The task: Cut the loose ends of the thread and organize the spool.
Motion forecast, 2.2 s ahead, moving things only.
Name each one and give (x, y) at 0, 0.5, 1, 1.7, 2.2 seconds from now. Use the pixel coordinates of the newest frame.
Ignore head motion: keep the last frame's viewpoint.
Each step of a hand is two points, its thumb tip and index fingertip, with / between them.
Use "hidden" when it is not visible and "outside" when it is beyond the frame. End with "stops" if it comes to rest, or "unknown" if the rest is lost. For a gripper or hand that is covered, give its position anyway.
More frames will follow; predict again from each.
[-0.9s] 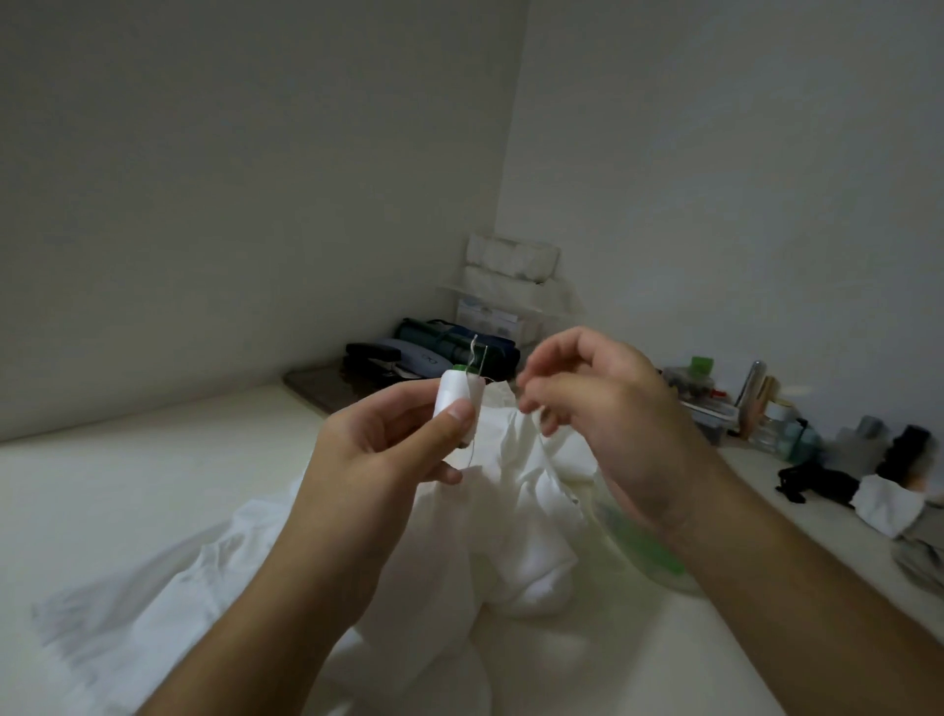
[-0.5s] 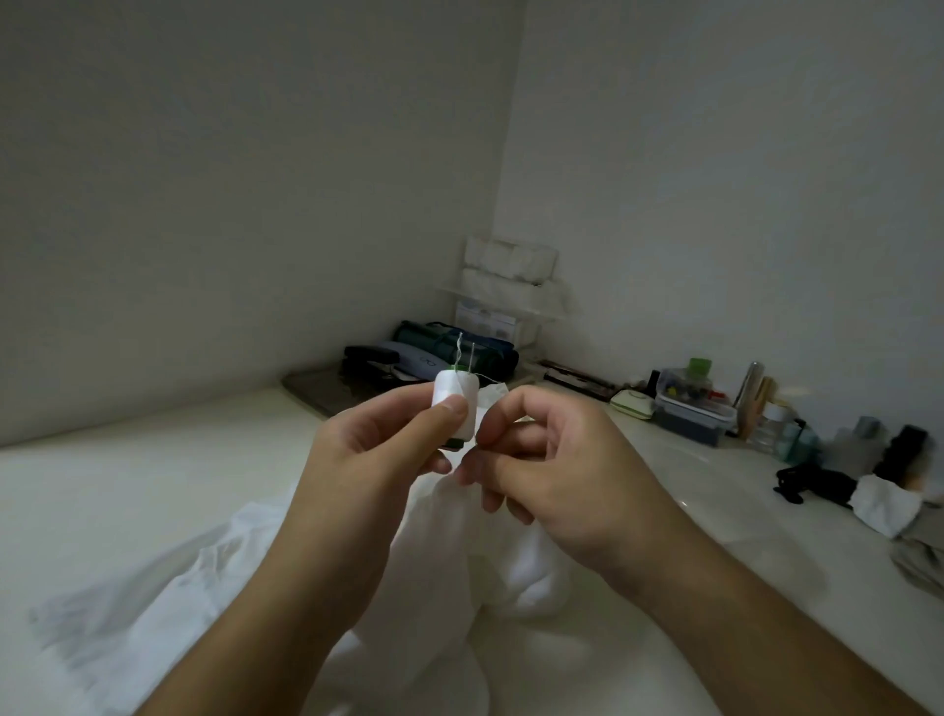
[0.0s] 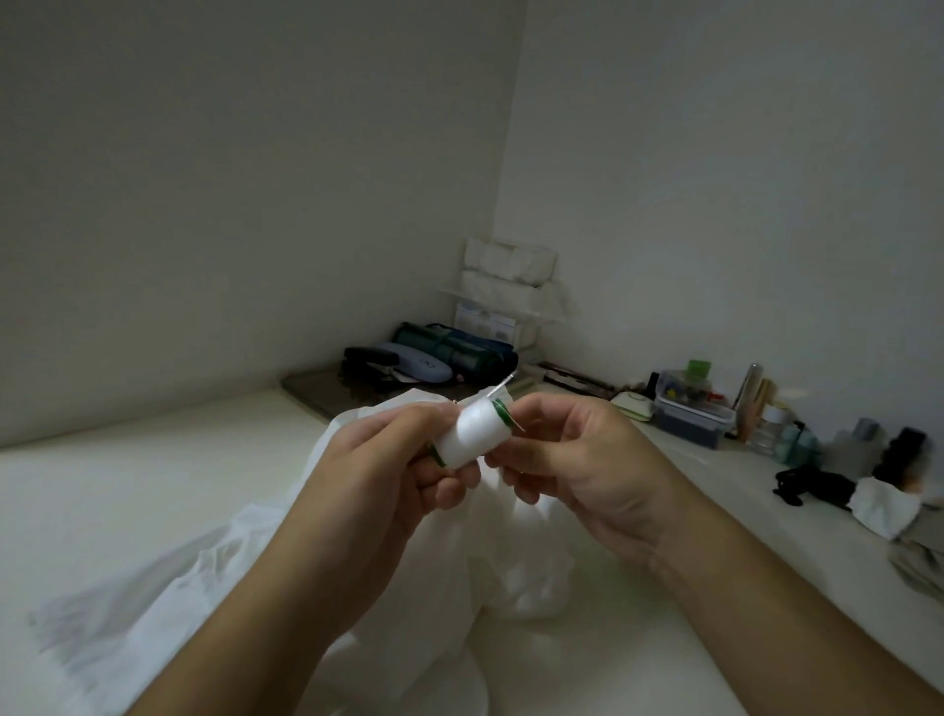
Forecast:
white thread spool with green core: (474, 433) (523, 514) (491, 431) (691, 513) hidden
left hand: (450, 421)/(482, 432) (508, 468)/(524, 493) (463, 417)/(484, 429) (701, 535)/(705, 508) (656, 509)/(666, 506)
right hand: (491, 453)/(487, 439) (523, 425)/(511, 412) (505, 462)/(498, 424) (688, 497)/(713, 508) (695, 541)/(676, 538)

